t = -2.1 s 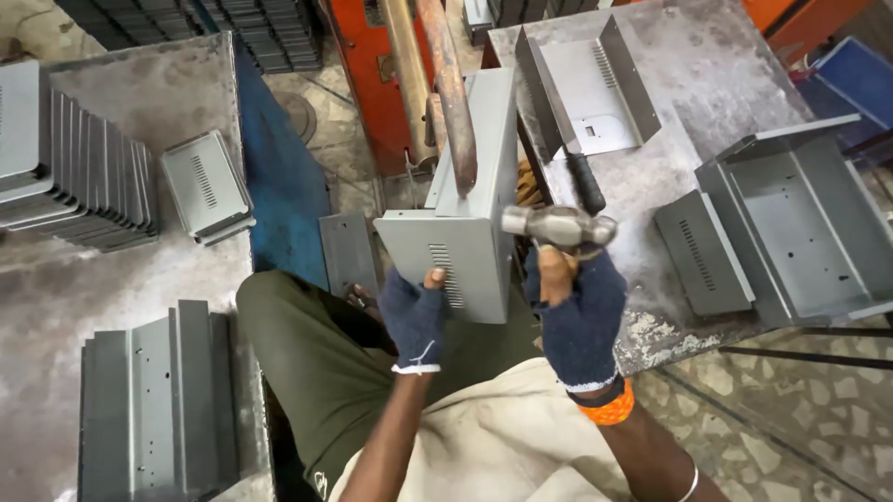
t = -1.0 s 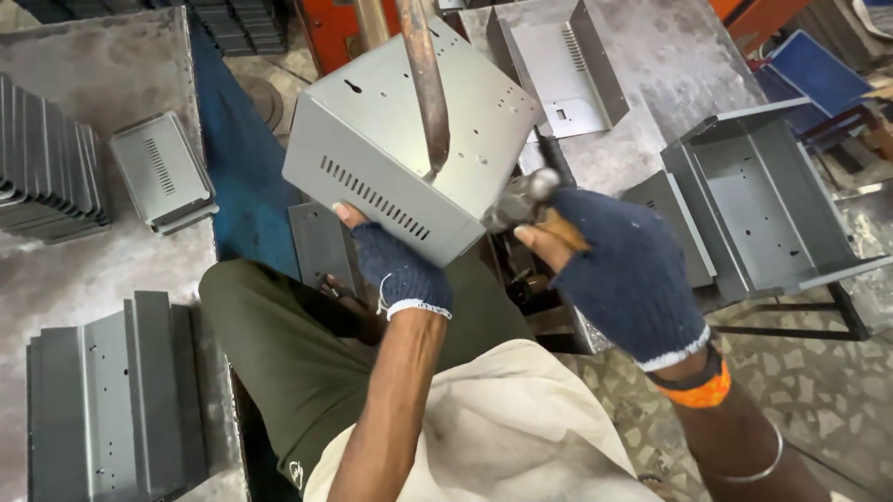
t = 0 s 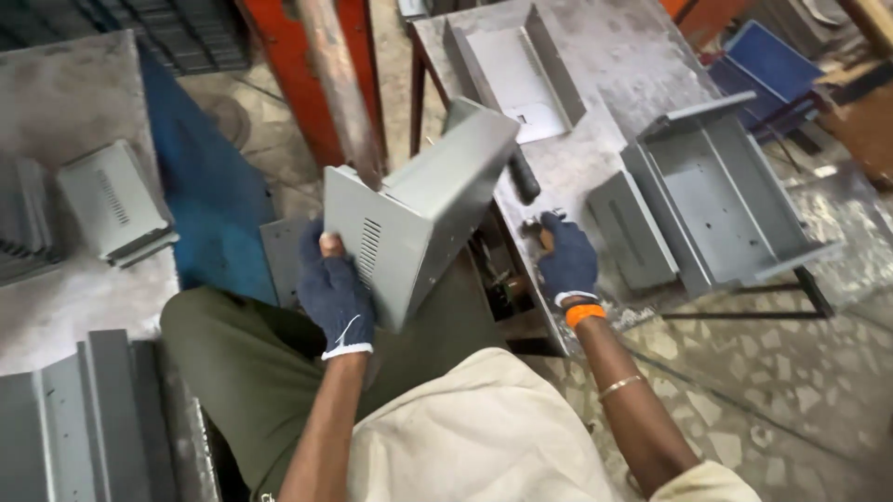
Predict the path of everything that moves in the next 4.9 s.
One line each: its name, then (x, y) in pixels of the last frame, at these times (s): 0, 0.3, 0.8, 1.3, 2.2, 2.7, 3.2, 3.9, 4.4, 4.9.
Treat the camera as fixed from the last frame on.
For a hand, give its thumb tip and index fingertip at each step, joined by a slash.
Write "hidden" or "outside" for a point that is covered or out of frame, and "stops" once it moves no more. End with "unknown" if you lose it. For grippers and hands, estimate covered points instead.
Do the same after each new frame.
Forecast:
ball-peen hammer with wooden handle: (554, 262) (548, 264) (537, 267) stops
grey metal enclosure with vented ends: (419, 209) (398, 211) (438, 154) (449, 146) (447, 141) (439, 134) (446, 143) (389, 272) (220, 194) (218, 183)
left hand: (328, 234)/(326, 222) (358, 215)/(304, 179) (351, 219)/(290, 144) (369, 226)/(323, 155) (366, 225)/(317, 161) (333, 154)/(337, 123) (296, 183)/(326, 154) (309, 273)/(304, 273) (302, 166)/(281, 180) (304, 160)/(282, 172)
right hand: (548, 254)/(545, 217) (446, 182)/(438, 147) (392, 140)/(419, 153) (396, 139)/(430, 155) (395, 152)/(417, 156) (396, 140)/(408, 140) (391, 145)/(409, 147) (450, 241)/(463, 233) (366, 222)/(363, 146) (381, 222)/(387, 147)

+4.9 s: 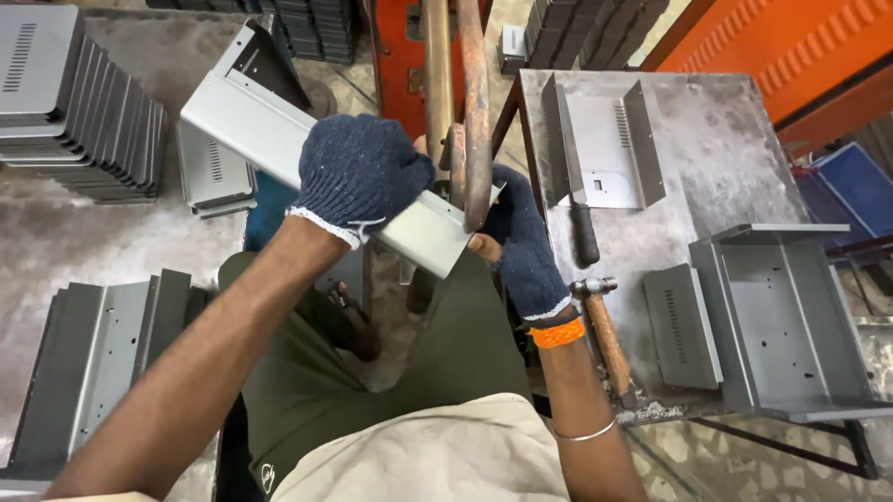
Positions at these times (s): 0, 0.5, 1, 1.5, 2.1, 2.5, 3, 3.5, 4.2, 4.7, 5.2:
ball-peen hammer with wooden handle: (604, 332) (604, 332) (604, 332) (604, 332) (604, 332) (609, 325) (602, 362) (599, 382) (605, 339) (607, 322) (607, 322)
grey metal enclosure with vented ends: (339, 165) (337, 170) (336, 166) (345, 159) (337, 163) (339, 261) (400, 330) (426, 335) (640, 427) outside outside
left hand: (418, 164)/(394, 169) (419, 151)/(399, 166) (416, 161)/(400, 165) (430, 148)/(411, 147) (430, 157)/(411, 160) (409, 204)/(388, 235) (432, 249)/(420, 277) (439, 251)/(434, 285) (585, 358)/(554, 380) (696, 395)/(701, 385) (633, 337)/(627, 327)
right hand: (469, 241)/(494, 174) (457, 237)/(484, 170) (462, 236)/(484, 162) (557, 149)/(486, 132) (538, 181)/(469, 175) (563, 248)/(588, 237) (592, 328)/(585, 329) (566, 334)/(566, 349) (654, 291)/(634, 286) outside/(870, 316) (764, 298)/(793, 295)

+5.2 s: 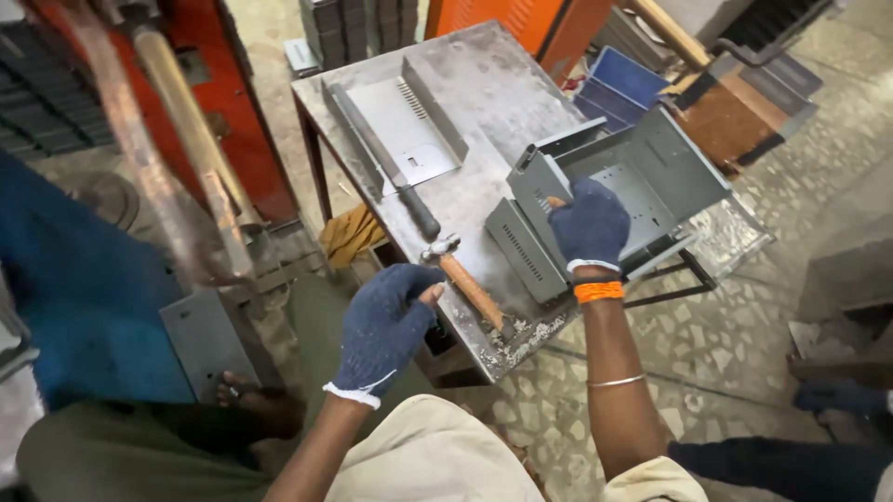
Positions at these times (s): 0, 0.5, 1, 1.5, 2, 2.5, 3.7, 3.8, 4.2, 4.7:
grey metal enclosure with vented ends: (621, 188) (570, 200) stops
grey folded metal chassis with holes: outside outside outside outside (106, 309) (110, 289) (375, 107) (318, 159) (316, 231) (322, 217)
small grey vented end panel: outside outside outside outside outside outside (139, 333) (144, 317) (246, 320) (229, 305)
left hand: (441, 290)/(438, 284) (232, 325)/(226, 327) outside outside outside outside (147, 340)/(195, 299) (152, 336)/(205, 296) (212, 324)/(256, 318) (191, 290)/(244, 298)
right hand: (552, 202)/(570, 189) (288, 349)/(282, 339) (136, 491)/(133, 467) (37, 451)/outside (165, 358)/(175, 312) (163, 338)/(178, 287) (409, 152)/(396, 139) (364, 193)/(356, 186) (328, 294)/(325, 271) (333, 306)/(327, 290)

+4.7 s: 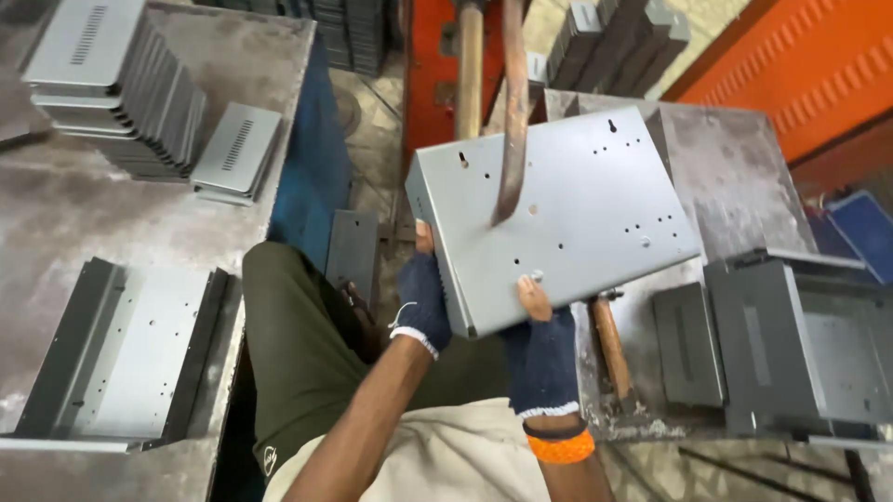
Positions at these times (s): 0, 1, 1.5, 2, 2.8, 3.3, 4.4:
grey folded metal chassis with holes: (555, 220) (573, 139) (569, 132) (576, 144) (554, 170) (574, 149) (576, 140)
small grey vented end panel: (434, 244) (451, 162) (450, 163) (455, 171) (516, 280) (533, 260) (547, 258)
left hand: (425, 218)/(442, 245) (490, 253)/(438, 151) (484, 247)/(435, 146) (491, 259)/(436, 152) (445, 217)/(465, 182) (467, 197)/(487, 181) (482, 204)/(495, 179)
right hand: (524, 298)/(523, 281) (543, 184)/(548, 181) (542, 186)/(543, 187) (538, 208)/(540, 194) (599, 237)/(588, 221) (621, 225)/(604, 217) (626, 206)/(619, 198)

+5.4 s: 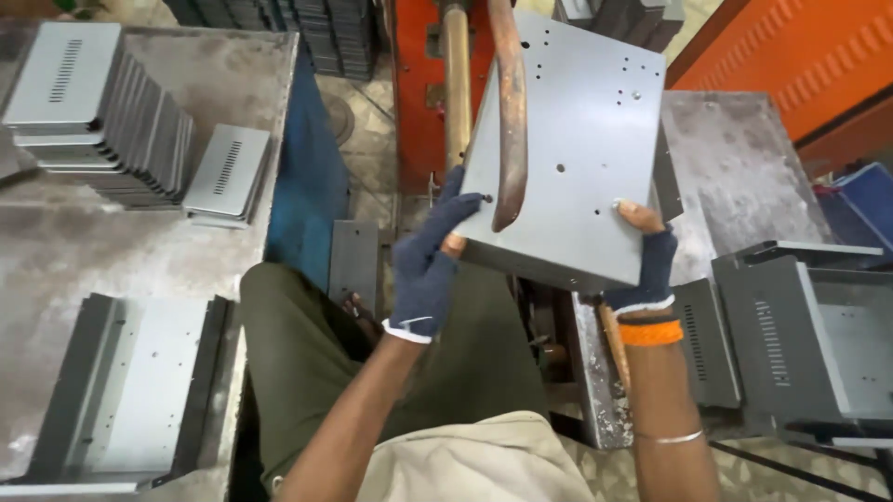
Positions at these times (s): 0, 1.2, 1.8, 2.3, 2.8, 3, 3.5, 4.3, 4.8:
grey folded metal chassis with holes: (562, 151) (507, 146) (451, 139) (533, 202) (517, 254) (530, 231) (580, 215) (590, 224) (587, 223)
small grey vented end panel: (541, 269) (490, 266) (422, 256) (494, 287) (455, 239) (447, 228) (462, 238) (467, 244) (463, 247)
left hand: (465, 229)/(479, 200) (413, 259)/(401, 222) (352, 233)/(339, 203) (473, 243)/(426, 233) (483, 217)/(445, 186) (473, 207)/(446, 166) (483, 249)/(462, 180) (484, 261)/(466, 190) (483, 264)/(464, 195)
right hand: (616, 210)/(609, 205) (580, 216)/(555, 208) (513, 205)/(517, 176) (583, 243)/(572, 236) (512, 201)/(514, 222) (521, 190)/(533, 200) (530, 180)/(558, 212) (546, 204)/(567, 218) (531, 201)/(559, 219)

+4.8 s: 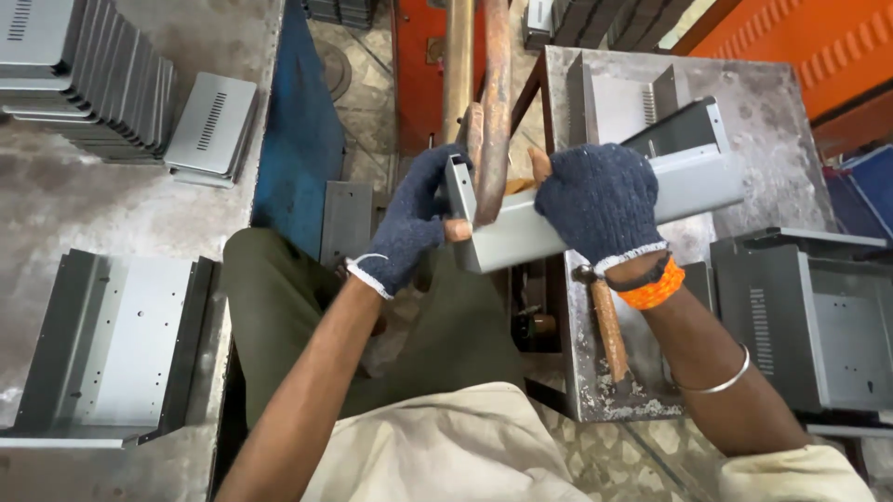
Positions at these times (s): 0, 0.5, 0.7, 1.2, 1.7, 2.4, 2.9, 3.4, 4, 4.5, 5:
ball-peen hammer with wooden handle: (607, 321) (607, 321) (607, 321) (607, 321) (608, 351) (612, 435) (552, 456) (629, 340) (637, 322) stops
grey folded metal chassis with holes: (593, 195) (583, 175) (575, 171) (593, 234) (538, 295) (525, 295) (524, 290) (442, 285) (363, 145) (366, 133) (365, 135)
small grey vented end panel: (460, 216) (456, 192) (451, 197) (455, 242) (540, 292) (561, 253) (564, 245) (557, 285) (504, 224) (507, 207) (508, 205)
left hand: (480, 235)/(464, 161) (476, 199)/(456, 134) (472, 205)/(456, 148) (405, 178)/(462, 174) (417, 249)/(422, 280) (449, 261)/(456, 283) (453, 263)/(453, 306) (444, 241)/(436, 283) (436, 132)/(409, 146) (428, 110)/(404, 129) (429, 109)/(403, 113)
right hand: (535, 170)/(563, 191) (537, 135)/(559, 158) (530, 151)/(551, 164) (535, 197)/(555, 227) (585, 301)/(595, 324) (588, 420)/(609, 404) (527, 417)/(547, 413) (621, 318)/(628, 303) (498, 232)/(524, 151) (489, 212)/(515, 147) (481, 231)/(517, 155)

